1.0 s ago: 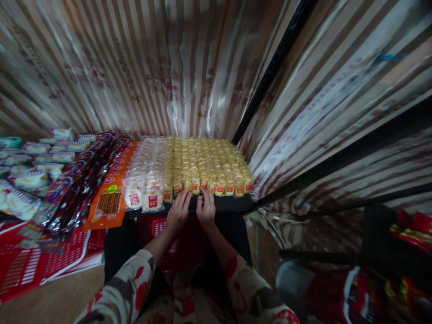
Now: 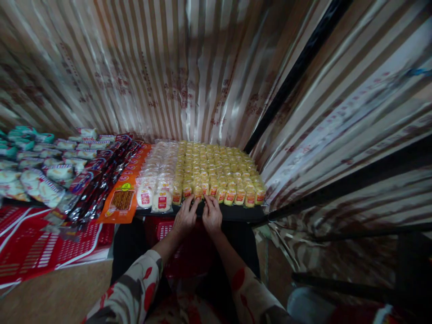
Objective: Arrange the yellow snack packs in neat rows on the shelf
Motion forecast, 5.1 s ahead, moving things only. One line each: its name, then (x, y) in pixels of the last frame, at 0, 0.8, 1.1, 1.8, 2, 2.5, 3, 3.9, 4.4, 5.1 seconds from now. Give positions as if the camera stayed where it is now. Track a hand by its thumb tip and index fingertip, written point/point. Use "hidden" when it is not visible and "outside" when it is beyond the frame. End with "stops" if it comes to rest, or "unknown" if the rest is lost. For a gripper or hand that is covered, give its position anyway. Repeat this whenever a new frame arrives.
yellow snack pack with red label: (198, 192) (197, 193) (197, 193) (198, 193) (199, 193) (198, 193) (198, 193) (198, 193) (200, 194) (206, 195)
left hand: (192, 211)/(199, 199) (192, 210)/(196, 198) (194, 213)/(196, 198) (195, 213)/(197, 198) (196, 213)/(197, 198) (195, 213)/(196, 198) (195, 213)/(197, 198) (195, 213)/(198, 199) (196, 215)/(199, 199) (201, 213)/(204, 198)

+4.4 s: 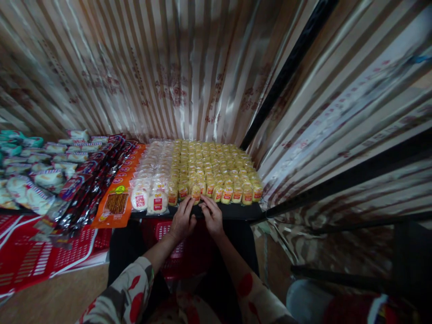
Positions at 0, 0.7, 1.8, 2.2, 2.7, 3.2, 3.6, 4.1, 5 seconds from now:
left hand: (193, 215)/(195, 199) (198, 214)/(201, 198) (199, 213)/(204, 200) (198, 214)/(204, 200) (197, 211)/(203, 198) (199, 212)/(205, 199) (199, 212)/(204, 201) (186, 195)/(191, 188) (182, 209)/(190, 197)
right hand: (204, 205)/(200, 196) (208, 204)/(206, 196) (209, 211)/(203, 197) (222, 210)/(222, 198) (221, 201)/(218, 193) (216, 200)/(216, 191) (204, 187)/(215, 177) (205, 187)/(214, 176) (210, 188)/(217, 178)

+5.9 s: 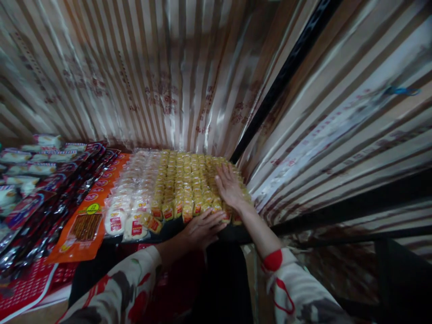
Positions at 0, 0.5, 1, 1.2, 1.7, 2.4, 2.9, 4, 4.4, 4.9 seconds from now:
left hand: (218, 241)/(226, 227) (218, 238)/(227, 225) (218, 238)/(225, 224) (218, 239)/(225, 225) (218, 239)/(226, 225) (218, 240)/(226, 226) (217, 239)/(225, 225) (189, 254)/(197, 241) (175, 241)/(181, 225) (176, 238)/(182, 222)
right hand: (215, 177)/(216, 167) (190, 174)/(189, 165) (185, 172)/(187, 162) (186, 173)/(187, 163) (188, 170)/(189, 161) (197, 167)/(200, 160) (207, 159)/(206, 154) (211, 234)/(205, 222) (190, 234)/(184, 224) (187, 234)/(182, 223)

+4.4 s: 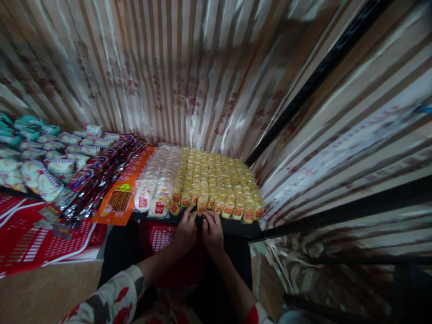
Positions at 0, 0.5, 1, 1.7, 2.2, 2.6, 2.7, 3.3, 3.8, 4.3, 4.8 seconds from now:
yellow snack pack with red label: (173, 208) (173, 208) (173, 208) (173, 208) (173, 208) (173, 208) (173, 208) (174, 208) (207, 206) (205, 205) (204, 205)
left hand: (192, 224)/(198, 212) (193, 222)/(198, 209) (191, 221)/(194, 207) (194, 218)/(194, 203) (195, 218)/(196, 204) (168, 227)/(169, 211) (166, 228)/(166, 212) (170, 226)/(169, 211) (203, 225)/(205, 210) (196, 223)/(199, 211) (190, 218)/(193, 203)
right hand: (206, 220)/(201, 212) (203, 219)/(199, 210) (200, 217)/(196, 207) (202, 214)/(202, 202) (201, 215)/(199, 204) (190, 221)/(185, 211) (185, 221)/(180, 209) (180, 220)/(177, 207) (208, 226)/(209, 213) (205, 223)/(207, 209) (206, 221)/(207, 206)

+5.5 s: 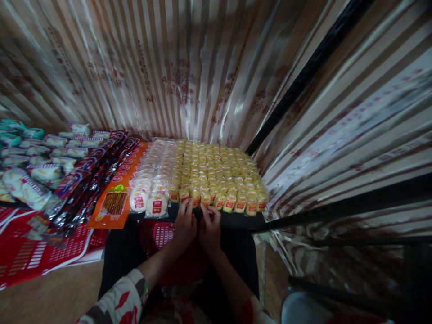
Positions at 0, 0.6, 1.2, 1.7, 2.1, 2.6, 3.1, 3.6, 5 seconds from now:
left hand: (191, 215)/(193, 199) (190, 215)/(193, 200) (187, 218)/(192, 203) (196, 227)/(203, 214) (208, 226)/(217, 214) (208, 224)/(215, 210) stops
right hand: (204, 218)/(202, 204) (206, 216)/(202, 202) (206, 220)/(202, 206) (210, 208)/(207, 195) (212, 181)/(207, 171) (181, 163)/(182, 154) (179, 160)/(181, 151) (178, 154)/(180, 145) (182, 146)/(186, 141)

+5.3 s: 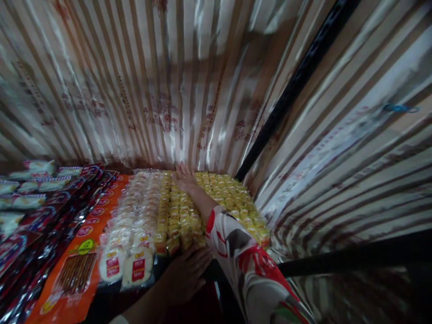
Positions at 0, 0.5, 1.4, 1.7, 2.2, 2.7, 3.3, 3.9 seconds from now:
left hand: (205, 284)/(213, 262) (207, 284)/(214, 260) (205, 282)/(214, 261) (203, 283)/(213, 263) (209, 301)/(220, 281) (227, 292)/(229, 264) (237, 293)/(236, 264) (228, 295)/(228, 271)
right hand: (172, 177)/(177, 168) (181, 180)/(187, 172) (206, 183)/(208, 174) (257, 245)/(253, 228) (235, 279)/(229, 262) (238, 276)/(230, 259) (247, 280)/(240, 262) (237, 284)/(230, 264)

